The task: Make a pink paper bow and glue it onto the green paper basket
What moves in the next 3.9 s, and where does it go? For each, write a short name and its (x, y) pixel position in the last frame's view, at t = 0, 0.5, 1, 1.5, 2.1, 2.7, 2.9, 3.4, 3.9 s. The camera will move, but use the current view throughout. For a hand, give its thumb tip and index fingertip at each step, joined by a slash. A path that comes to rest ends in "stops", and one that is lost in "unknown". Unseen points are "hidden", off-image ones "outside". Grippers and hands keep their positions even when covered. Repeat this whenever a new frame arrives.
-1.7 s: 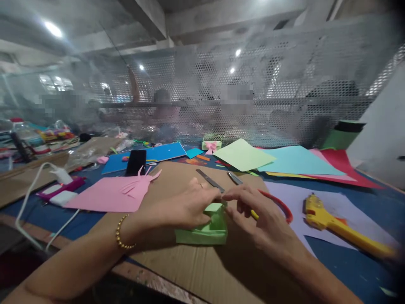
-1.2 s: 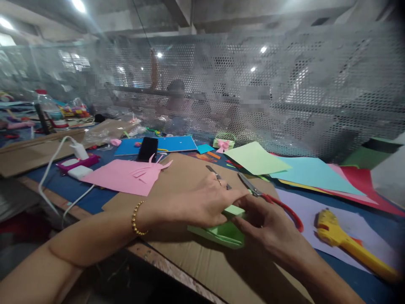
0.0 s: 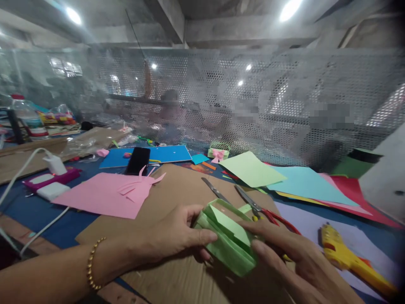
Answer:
green paper basket with handle: (227, 237) (220, 235) (219, 233) (221, 235) (222, 237) (217, 233) (217, 233) (216, 223) (219, 226)
left hand: (224, 239)/(229, 226) (223, 231)/(219, 223) (221, 246)/(220, 226) (222, 239)/(223, 223) (227, 243)/(225, 233) (220, 239)/(220, 214) (222, 237)/(226, 217) (209, 209)/(217, 214) (214, 216)/(226, 215)
right hand: (248, 240)/(230, 218) (237, 238)/(223, 210) (239, 233)/(223, 213) (239, 230)/(223, 216) (237, 231)/(233, 239) (228, 246)/(220, 220) (238, 246)/(220, 220) (266, 219)/(262, 220) (240, 226)/(227, 221)

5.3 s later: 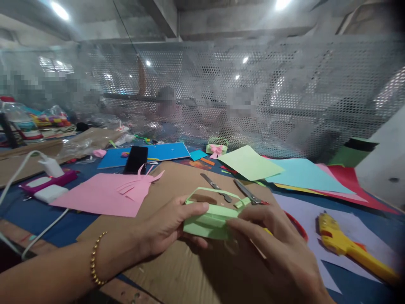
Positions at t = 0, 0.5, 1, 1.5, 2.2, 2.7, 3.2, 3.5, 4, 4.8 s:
green paper basket with handle: (210, 220) (212, 217) (211, 215) (206, 203) (215, 210) (214, 209) (211, 203) (208, 204) (214, 226) (205, 224)
left hand: (214, 206)/(219, 204) (211, 202)/(218, 202) (208, 199)/(213, 197) (198, 192)/(199, 183) (197, 197)/(201, 191) (195, 197)/(199, 189) (192, 191)/(196, 183) (201, 192)/(204, 185) (214, 211)/(220, 205) (212, 205)/(209, 213)
right hand: (243, 227)/(230, 223) (237, 216)/(247, 187) (241, 213)/(241, 190) (256, 233)/(255, 214) (256, 247)/(251, 210) (267, 242)/(252, 206) (273, 246)/(253, 220) (271, 232)/(260, 205) (234, 225)/(239, 185) (222, 225)/(222, 188)

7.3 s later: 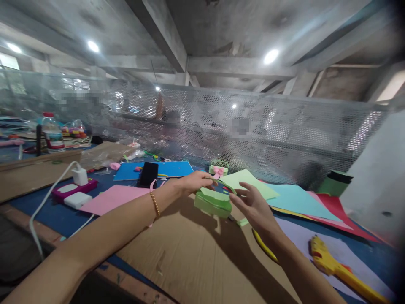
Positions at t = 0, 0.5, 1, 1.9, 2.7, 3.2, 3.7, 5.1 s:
green paper basket with handle: (213, 202) (220, 225) (224, 221) (221, 222) (221, 222) (219, 223) (221, 224) (218, 227)
left hand: (220, 184)/(219, 186) (220, 195)/(224, 204) (222, 229)/(225, 201) (222, 229)/(226, 209) (218, 229)/(220, 197) (218, 227)/(220, 198) (223, 222)/(222, 199) (226, 218)/(224, 205)
right hand: (230, 193)/(233, 184) (230, 210)/(219, 207) (233, 207)/(226, 219) (227, 214)/(219, 212) (226, 214)/(219, 217) (226, 214)/(218, 221) (227, 213)/(219, 220) (214, 236)/(210, 212)

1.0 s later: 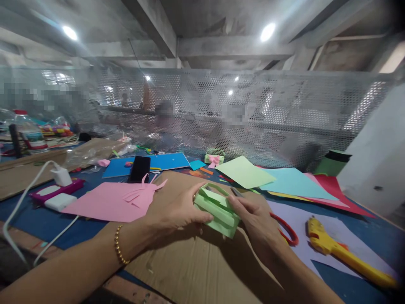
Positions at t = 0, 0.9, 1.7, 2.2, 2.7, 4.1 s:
green paper basket with handle: (217, 211) (214, 213) (215, 213) (213, 213) (214, 215) (212, 218)
left hand: (214, 220)/(218, 190) (214, 220)/(220, 198) (210, 221)/(213, 186) (211, 218)/(214, 187) (216, 213)/(215, 188) (218, 208)/(218, 194)
right hand: (227, 196)/(220, 208) (220, 203)/(213, 201) (219, 203)/(213, 207) (220, 204)/(213, 211) (220, 202)/(214, 210) (207, 227)/(202, 203)

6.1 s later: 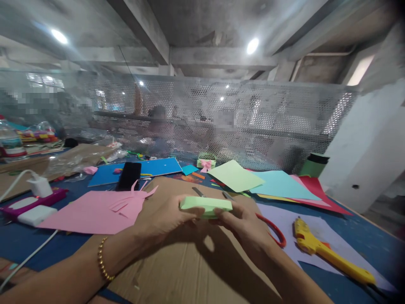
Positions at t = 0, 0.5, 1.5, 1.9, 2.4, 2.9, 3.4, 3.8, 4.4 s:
green paper basket with handle: (206, 207) (210, 207) (205, 219) (202, 216) (201, 213) (199, 221) stops
left hand: (205, 209)/(206, 209) (206, 211)/(209, 192) (208, 215)/(212, 207) (206, 209)/(207, 203) unknown
right hand: (213, 209)/(208, 205) (218, 200)/(215, 205) (213, 197)/(207, 213) (212, 216)/(207, 210) (217, 204)/(215, 209) (210, 218)/(213, 222) (211, 220)/(215, 226) stops

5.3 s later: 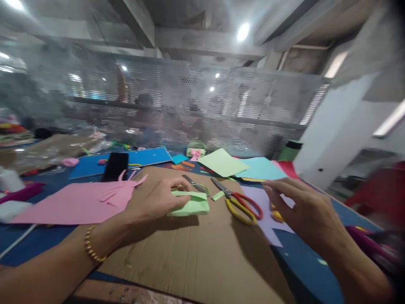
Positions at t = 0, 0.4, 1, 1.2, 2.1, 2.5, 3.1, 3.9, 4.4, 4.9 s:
green paper basket with handle: (190, 203) (185, 205) (187, 196) (187, 198) (183, 201) (184, 201) (184, 198) (195, 206) (199, 214) (200, 214)
yellow hot glue gun: (278, 215) (282, 216) (255, 214) (231, 231) (209, 226) (214, 224) (226, 230) (261, 223) (285, 218) (285, 218)
left hand: (186, 198)/(187, 194) (184, 197)/(184, 194) (181, 192)/(181, 188) (181, 192)/(183, 189) (180, 199)/(188, 193) (180, 198)/(187, 193) (178, 195)/(185, 190) (183, 206)/(196, 198) (187, 218)/(208, 210) (194, 213)/(209, 203)
right hand: (264, 189)/(261, 189) (285, 225)/(285, 214) (261, 234)/(249, 214) (246, 246)/(231, 222) (222, 237)/(208, 217) (228, 234)/(214, 218) (243, 244)/(227, 223) (231, 198)/(228, 180) (205, 205)/(195, 195) (205, 207)/(197, 198)

